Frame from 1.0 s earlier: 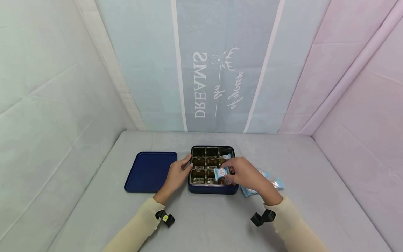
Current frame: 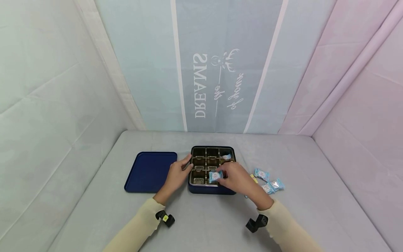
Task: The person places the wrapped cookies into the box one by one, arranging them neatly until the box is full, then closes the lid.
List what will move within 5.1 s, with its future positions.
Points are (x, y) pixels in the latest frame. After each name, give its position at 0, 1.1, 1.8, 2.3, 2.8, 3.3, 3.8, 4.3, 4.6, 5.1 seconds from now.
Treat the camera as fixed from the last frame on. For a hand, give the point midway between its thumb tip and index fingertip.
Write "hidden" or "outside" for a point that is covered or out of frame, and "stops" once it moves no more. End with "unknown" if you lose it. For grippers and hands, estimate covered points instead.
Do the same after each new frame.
right hand: (219, 178) (216, 180) (214, 180) (214, 182) (213, 184) (219, 186) (236, 179) (261, 173) (271, 174) (281, 183)

